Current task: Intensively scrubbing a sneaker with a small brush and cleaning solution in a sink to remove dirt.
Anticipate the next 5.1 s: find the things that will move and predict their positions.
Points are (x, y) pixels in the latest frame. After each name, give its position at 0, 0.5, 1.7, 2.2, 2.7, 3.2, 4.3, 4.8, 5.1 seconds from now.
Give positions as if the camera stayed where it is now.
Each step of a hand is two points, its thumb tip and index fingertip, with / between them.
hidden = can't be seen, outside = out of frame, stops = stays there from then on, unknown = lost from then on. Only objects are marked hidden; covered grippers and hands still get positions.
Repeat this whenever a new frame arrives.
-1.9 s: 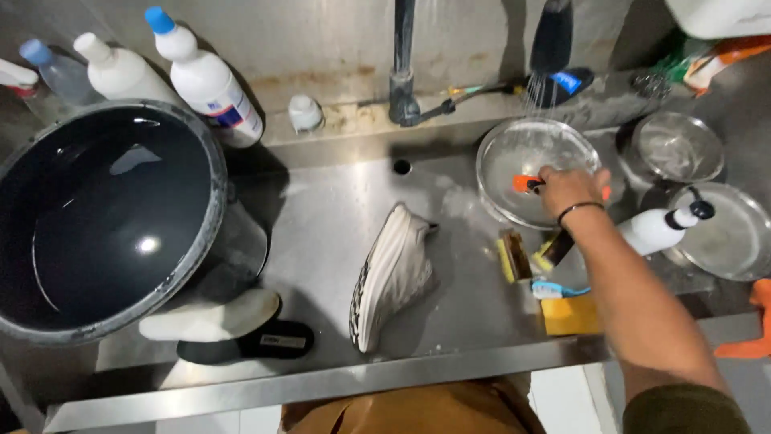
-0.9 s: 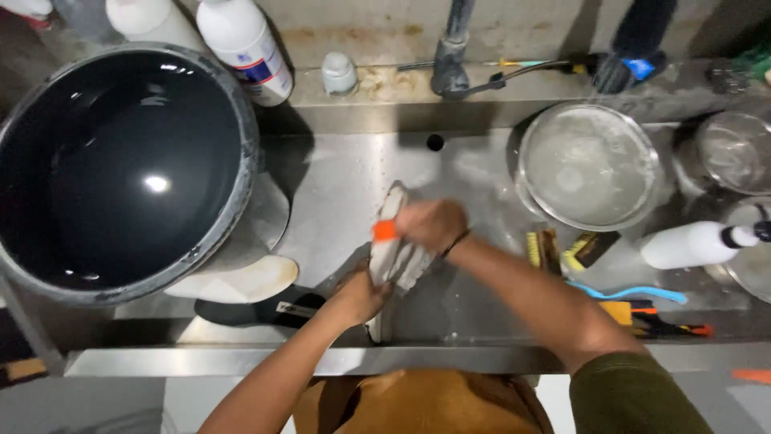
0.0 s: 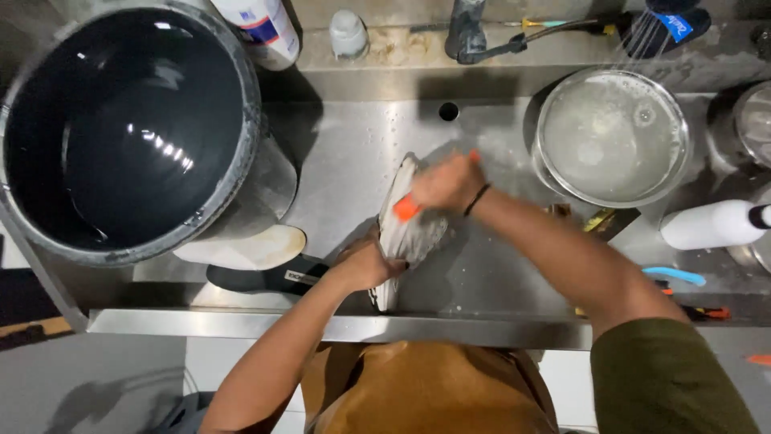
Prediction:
small orange scrub brush: (426, 193) (426, 189) (414, 208) (441, 165) (426, 175) (410, 202) (432, 161) (424, 197) (425, 199)
left hand: (415, 265)/(377, 228) (411, 263)/(380, 225) (407, 269)/(378, 221) (415, 267)/(390, 229) (401, 269)/(378, 225) (387, 268)/(378, 231) (392, 269)/(379, 222) (396, 285)/(378, 219) (403, 286)/(381, 221)
right hand: (421, 162)/(438, 172) (412, 182)/(433, 184) (399, 204)/(416, 208) (423, 150)/(441, 165) (403, 177)/(424, 182) (394, 194)/(409, 202) (427, 148)/(439, 167) (435, 150)/(445, 171) (466, 178)/(460, 181)

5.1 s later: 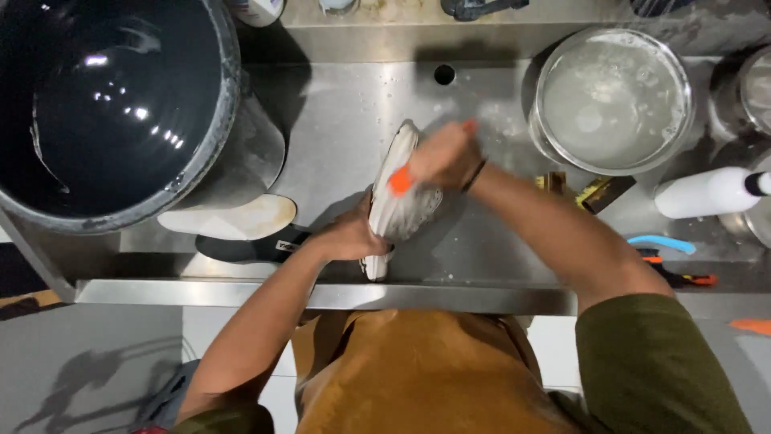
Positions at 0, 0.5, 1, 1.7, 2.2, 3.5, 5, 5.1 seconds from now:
white sneaker: (399, 203) (402, 194) (427, 191) (426, 191) (426, 187) (430, 186) stops
small orange scrub brush: (422, 164) (596, 129) (455, 209) (445, 200) (451, 212) (452, 209) (454, 204) (474, 227)
left hand: (398, 253)/(375, 187) (382, 168)/(370, 142) (410, 127)/(389, 101) (410, 129)/(403, 115) (403, 134)/(398, 120) (405, 138)/(398, 122) (403, 132)/(395, 117) (405, 132)/(395, 116)
right hand: (464, 141)/(457, 146) (591, 120)/(594, 110) (456, 197)/(449, 183) (443, 194)/(440, 187) (445, 208)/(443, 204) (449, 206)/(444, 201) (450, 199)/(451, 194) (483, 203)/(483, 202)

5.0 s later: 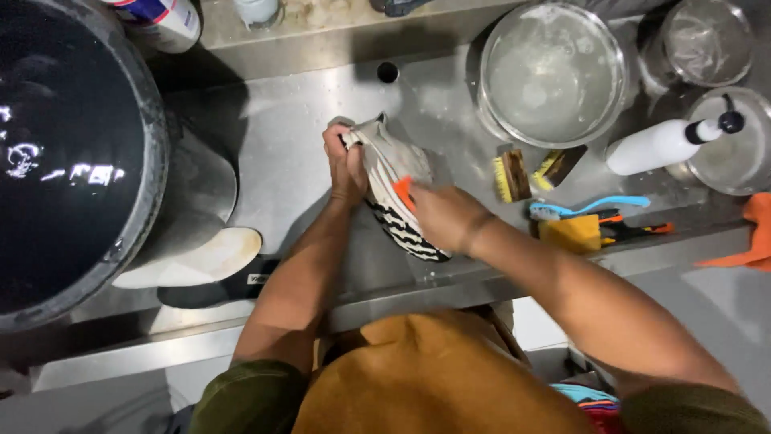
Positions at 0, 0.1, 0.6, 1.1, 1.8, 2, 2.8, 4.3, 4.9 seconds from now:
white sneaker: (394, 187) (397, 188) (389, 176) (330, 150) (341, 149) (339, 145) (336, 133) (358, 154) (363, 163)
small orange scrub brush: (423, 207) (447, 227) (533, 102) (364, 181) (357, 179) (377, 208) (367, 163) (400, 200) (538, 117)
left hand: (358, 142)/(347, 127) (360, 141)/(347, 126) (370, 134)/(333, 114) (295, 131)/(265, 119) (302, 140)/(286, 120) (290, 133)/(281, 113) (306, 140)/(295, 119) (319, 141)/(306, 118) (374, 178)/(296, 112)
right hand: (419, 203)/(418, 197) (451, 203)/(451, 201) (530, 112)/(528, 90) (375, 192)/(357, 166) (369, 188)/(347, 161) (384, 204)/(365, 178) (370, 182)/(354, 151) (404, 204)/(386, 177) (533, 129)/(537, 105)

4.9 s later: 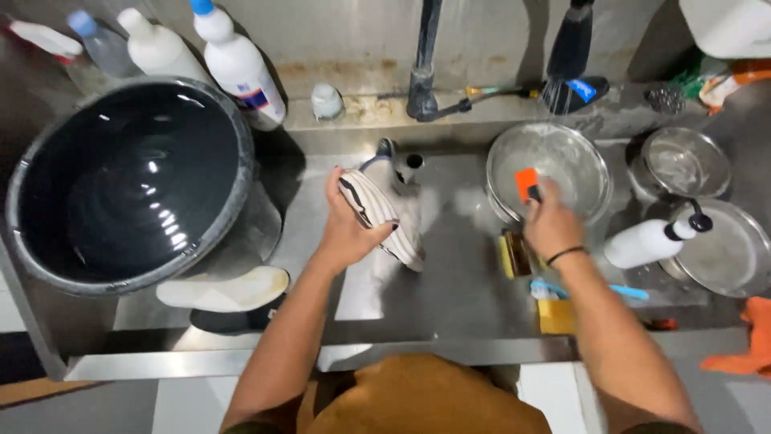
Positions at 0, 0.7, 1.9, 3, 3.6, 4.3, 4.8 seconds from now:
white sneaker: (385, 211) (376, 276) (378, 269) stops
small orange scrub brush: (536, 200) (439, 206) (434, 218) (435, 218) (432, 219) (432, 222) (423, 224)
left hand: (393, 223)/(343, 169) (397, 245)/(396, 225) (399, 257)/(378, 244) (398, 261)/(377, 249) (391, 265)/(374, 248) (388, 259)/(372, 243) (396, 265)/(376, 244)
right hand: (531, 209)/(535, 190) (443, 191)/(450, 204) (425, 215)/(436, 228) (426, 209)/(433, 217) (415, 213)/(432, 223) (428, 207)/(443, 223) (418, 216)/(428, 232)

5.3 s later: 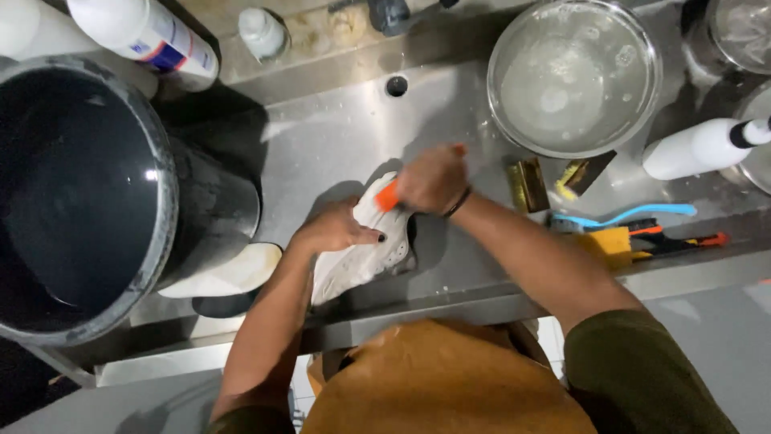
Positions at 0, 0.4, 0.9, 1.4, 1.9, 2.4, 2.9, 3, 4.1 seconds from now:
white sneaker: (361, 245) (367, 252) (357, 254) (366, 250) (374, 245) (353, 272) (355, 284) (369, 270) (356, 203)
small orange scrub brush: (410, 182) (402, 184) (386, 197) (436, 167) (562, 102) (388, 214) (428, 189) (410, 199) (548, 101)
left hand: (387, 240)/(370, 215) (388, 243)/(364, 214) (385, 239)/(361, 217) (390, 241)/(363, 212) (413, 216)/(384, 182) (382, 260)/(373, 206) (370, 270)/(365, 207) (385, 265)/(380, 216) (317, 190)/(287, 148)
right hand: (406, 171)/(425, 186) (391, 177)/(406, 189) (393, 182)/(402, 196) (433, 152)/(448, 168) (550, 98)/(559, 112) (401, 185)/(424, 211) (440, 165)/(449, 197) (415, 182)/(438, 211) (537, 111)/(543, 87)

